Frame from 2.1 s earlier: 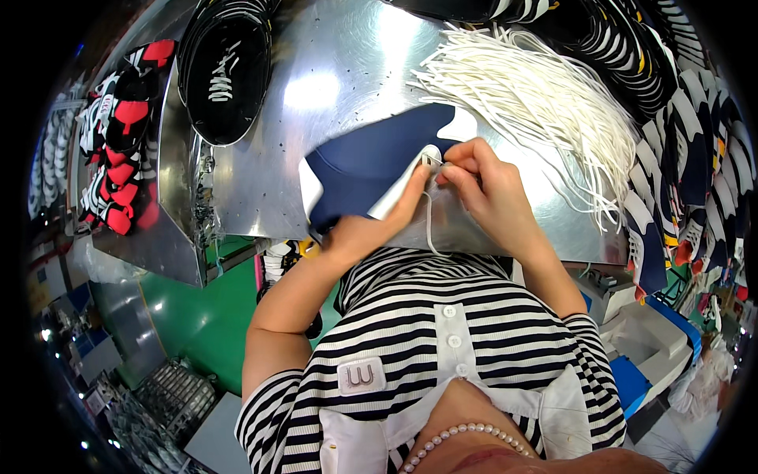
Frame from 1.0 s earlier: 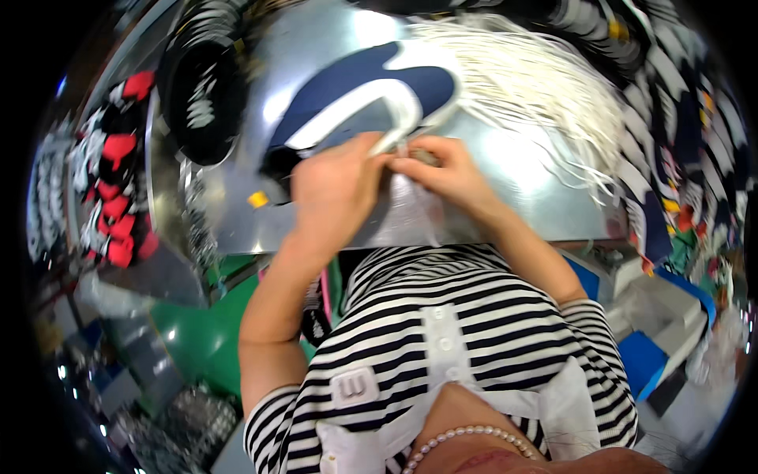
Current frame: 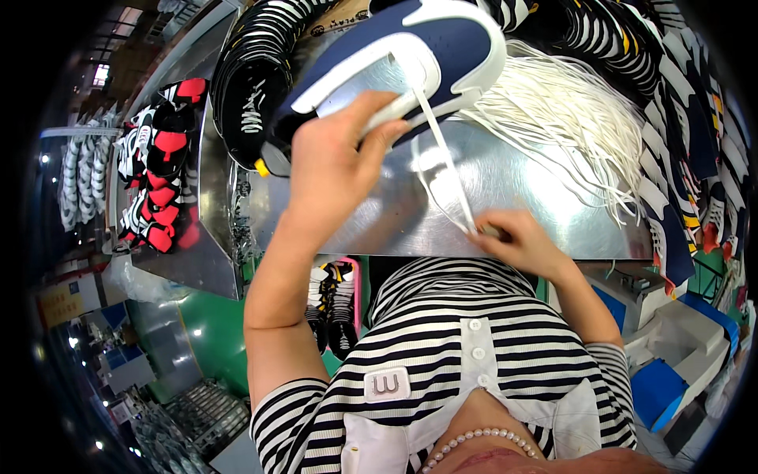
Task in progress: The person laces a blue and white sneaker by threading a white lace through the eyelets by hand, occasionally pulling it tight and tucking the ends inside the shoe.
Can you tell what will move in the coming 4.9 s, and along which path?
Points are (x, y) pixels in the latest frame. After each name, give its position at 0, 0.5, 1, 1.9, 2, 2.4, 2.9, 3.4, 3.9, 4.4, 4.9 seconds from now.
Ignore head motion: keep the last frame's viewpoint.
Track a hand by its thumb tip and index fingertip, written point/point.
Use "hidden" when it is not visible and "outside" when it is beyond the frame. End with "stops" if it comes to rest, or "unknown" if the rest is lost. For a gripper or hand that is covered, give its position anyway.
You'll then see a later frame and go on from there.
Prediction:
blue and white sneaker upper: (385, 77) (421, 159) (423, 170) (433, 174) (430, 176) (416, 167) (413, 165) (418, 171) (441, 163) (441, 151) (428, 172)
white shoelace: (448, 168) (471, 180) (463, 158) (457, 151) (460, 155) (464, 195) (449, 214) (446, 212) (333, 172) (476, 169) (455, 190)
small metal lacing hook: (493, 231) (512, 183) (486, 136) (506, 134) (507, 134) (515, 134) (506, 148) (504, 161) (531, 154) (504, 169) (475, 159)
left hand: (399, 126)/(390, 105) (432, 186)/(428, 171) (450, 174)/(436, 172) (445, 191)/(452, 175) (441, 192)/(449, 176) (431, 203)/(433, 190) (434, 172)/(434, 173) (428, 169)/(425, 165) (213, 187)/(212, 188) (470, 153)/(467, 143) (441, 151)/(437, 185)
right hand: (476, 242)/(475, 235) (487, 187)/(488, 177) (464, 137)/(471, 117) (468, 195)/(475, 177) (474, 200)/(482, 182) (490, 149)/(501, 134) (478, 154)/(492, 139) (477, 166)/(491, 152) (507, 158)/(512, 147) (483, 167)/(479, 152) (455, 162)/(463, 145)

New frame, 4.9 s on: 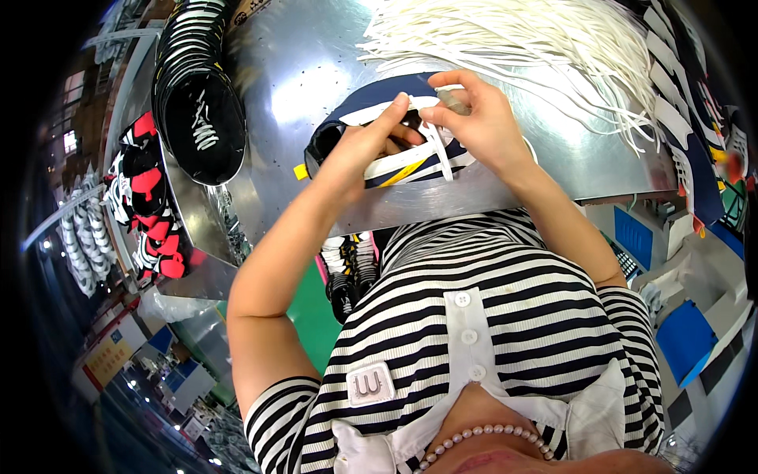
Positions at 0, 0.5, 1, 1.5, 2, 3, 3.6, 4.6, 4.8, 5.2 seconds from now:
blue and white sneaker upper: (397, 130) (394, 133) (397, 129) (397, 128) (395, 128) (401, 125) (402, 137) (392, 147) (395, 131) (399, 126)
white shoelace: (436, 142) (436, 146) (442, 154) (447, 142) (418, 138) (419, 132) (427, 138) (419, 152) (407, 144) (414, 124)
small metal lacing hook: (451, 101) (466, 124) hidden hidden hidden hidden (438, 77) (441, 137) (452, 133) (475, 126)
left hand: (407, 102)/(415, 140) (411, 121)/(411, 123) (417, 129)/(427, 137) (422, 124)/(418, 117) (396, 170)/(386, 161) (428, 163)/(415, 152) (426, 177)/(411, 163) (401, 144)/(377, 118) (397, 143)/(381, 113) (368, 117)/(364, 95)
right hand: (426, 111)/(433, 87) (447, 125)/(449, 114) (431, 115)/(432, 100) (427, 86)/(429, 71) (444, 70)/(443, 49) (436, 153)/(445, 143) (415, 103)/(409, 89) (432, 144)/(434, 124) (413, 135)/(415, 112) (463, 136)/(474, 123)

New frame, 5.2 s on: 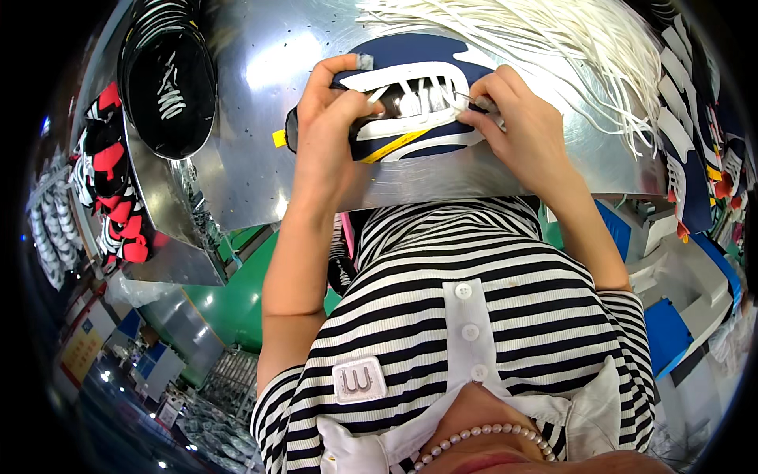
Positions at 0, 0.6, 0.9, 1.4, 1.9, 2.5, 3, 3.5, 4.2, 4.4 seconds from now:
blue and white sneaker upper: (400, 97) (367, 65) (387, 66) (383, 86) (388, 85) (386, 92) (379, 103) (399, 105) (368, 121) (368, 121)
white shoelace: (415, 97) (394, 87) (420, 62) (427, 76) (427, 69) (418, 88) (415, 138) (451, 103) (399, 118) (405, 118)
small metal lacing hook: (481, 107) (493, 225) (482, 86) (473, 70) hidden hidden hidden hidden (410, 67) (412, 70)
left hand: (364, 85)/(360, 60) (386, 84)/(372, 76) (418, 106)/(405, 93) (406, 103)/(399, 84) (418, 105)/(396, 96) (423, 125)/(405, 112) (407, 142)/(405, 136) (412, 144)/(409, 134) (382, 106)/(342, 81) (386, 107)/(351, 87)
right hand: (467, 115)/(480, 103) (485, 214)/(459, 197) (444, 98)/(443, 95) (440, 79)/(444, 66) (464, 100)/(469, 92) (426, 112)/(438, 102) (432, 125)/(415, 111) outside (387, 87)/(388, 83) (391, 85)/(393, 79)

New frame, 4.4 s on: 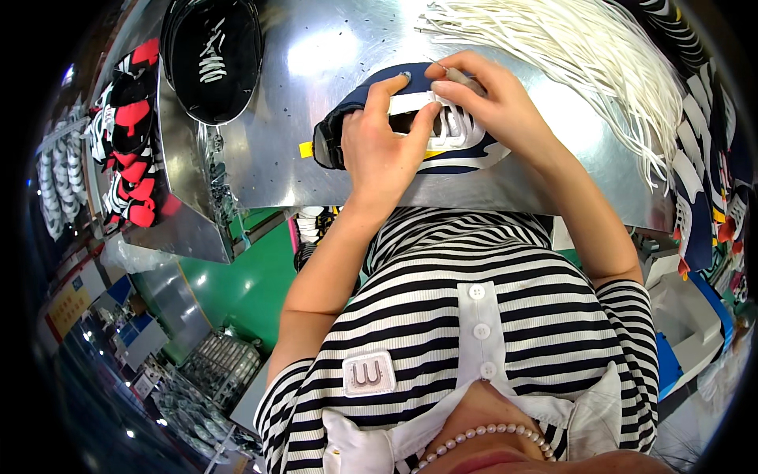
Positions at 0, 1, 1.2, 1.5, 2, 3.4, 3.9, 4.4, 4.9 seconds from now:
blue and white sneaker upper: (412, 121) (427, 122) (422, 129) (425, 124) (442, 99) (446, 110) (446, 124) (449, 115) (461, 116)
white shoelace: (448, 124) (452, 132) (440, 138) (437, 130) (461, 101) (461, 113) (462, 124) (471, 116) (485, 118)
small metal lacing hook: (462, 81) (484, 98) (498, 90) (458, 126) (469, 140) hidden (526, 91) (504, 99) (548, 95)
left hand: (430, 111)/(400, 86) (435, 116)/(414, 79) (425, 138)/(416, 95) (439, 129)/(427, 90) (443, 87)/(425, 64) (456, 150)/(455, 130) (449, 168)/(437, 150) (461, 120)/(439, 106) (412, 156)/(377, 123)
right hand: (441, 90)/(442, 85) (474, 99)/(477, 84) (477, 92)/(478, 81) (452, 133)/(450, 121) (454, 155)/(453, 139) (464, 142)/(472, 145) (504, 90)/(505, 84) (500, 100)/(504, 94) (529, 93)/(524, 95)

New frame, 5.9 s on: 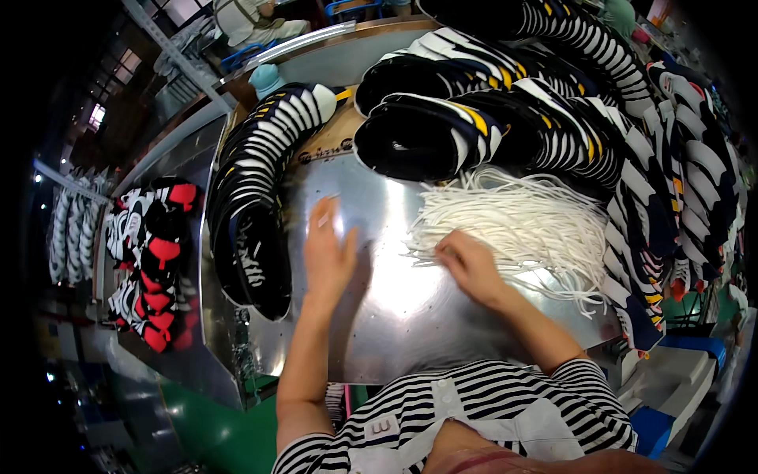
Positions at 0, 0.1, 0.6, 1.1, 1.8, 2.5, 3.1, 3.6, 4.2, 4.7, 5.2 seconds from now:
small metal lacing hook: (454, 256) (443, 283) (473, 305) (518, 395) (503, 342) (492, 307) (479, 308) (467, 316) (468, 319) (469, 314) hidden
short stack of nested sneaker uppers: (424, 137) (428, 136) (379, 186) (400, 196) stops
blue and white sneaker upper: hidden hidden (353, 209) (374, 324) (383, 337) (444, 297) (425, 308) (416, 318) (411, 312) (407, 328) (408, 320)
white shoelace: hidden hidden (457, 310) (509, 435) (433, 364) (472, 348) (460, 355) (457, 362) (462, 358) (462, 357) (452, 368)
left hand: (352, 223)/(333, 193) (410, 173)/(411, 134) (346, 209)/(309, 176) (394, 346)/(396, 330) (374, 300)/(374, 306) (462, 298)/(472, 297) (453, 304)/(458, 295) (446, 320)/(448, 307) (434, 312)/(439, 302) (449, 319)/(446, 305) (427, 323)/(434, 311)
right hand: (441, 257)/(440, 253) (425, 292)/(422, 289) (459, 315)/(459, 313) (497, 412)/(484, 409) (422, 301)/(416, 293) (471, 308)/(471, 310) (473, 313)/(475, 309) (464, 323)/(463, 317) (464, 323)/(463, 319) (463, 316)/(466, 316) (451, 320)/(456, 312)

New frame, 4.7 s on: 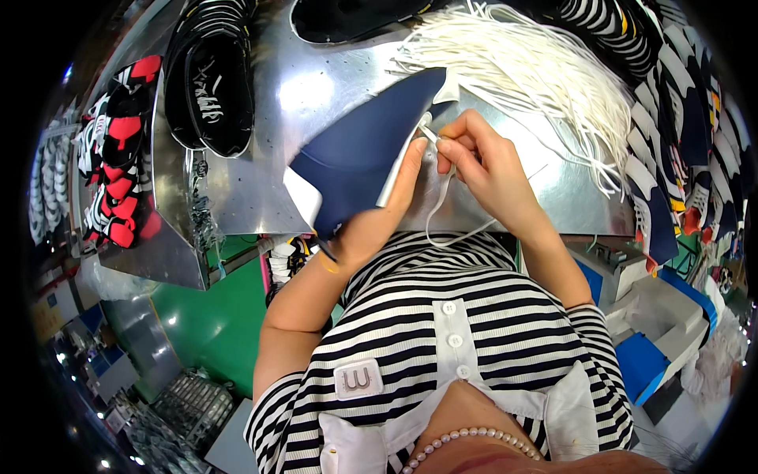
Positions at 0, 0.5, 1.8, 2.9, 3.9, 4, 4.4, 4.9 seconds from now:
small metal lacing hook: (448, 142) hidden hidden hidden (481, 161) (477, 166) (495, 139) (516, 107)
blue and white sneaker upper: (365, 154) (371, 153) (382, 176) (311, 50) (399, 134) (401, 133) (402, 141) (402, 120)
white shoelace: (439, 199) (428, 217) (453, 177) (426, 117) (442, 138) (442, 140) (431, 113) (453, 150)
left hand: (421, 141)/(417, 126) (394, 154)/(405, 147) (428, 171)/(428, 144) (319, 54)/(312, 30) (427, 138)/(408, 141) (427, 137)/(409, 141) (427, 157)/(435, 141) (408, 156)/(407, 139)
right hand: (441, 143)/(444, 144) (426, 152)/(432, 144) (458, 153)/(457, 138) (487, 246)/(487, 240) (460, 154)/(464, 154) (457, 160)/(459, 160) (430, 152)/(444, 145) (477, 116)/(497, 97)

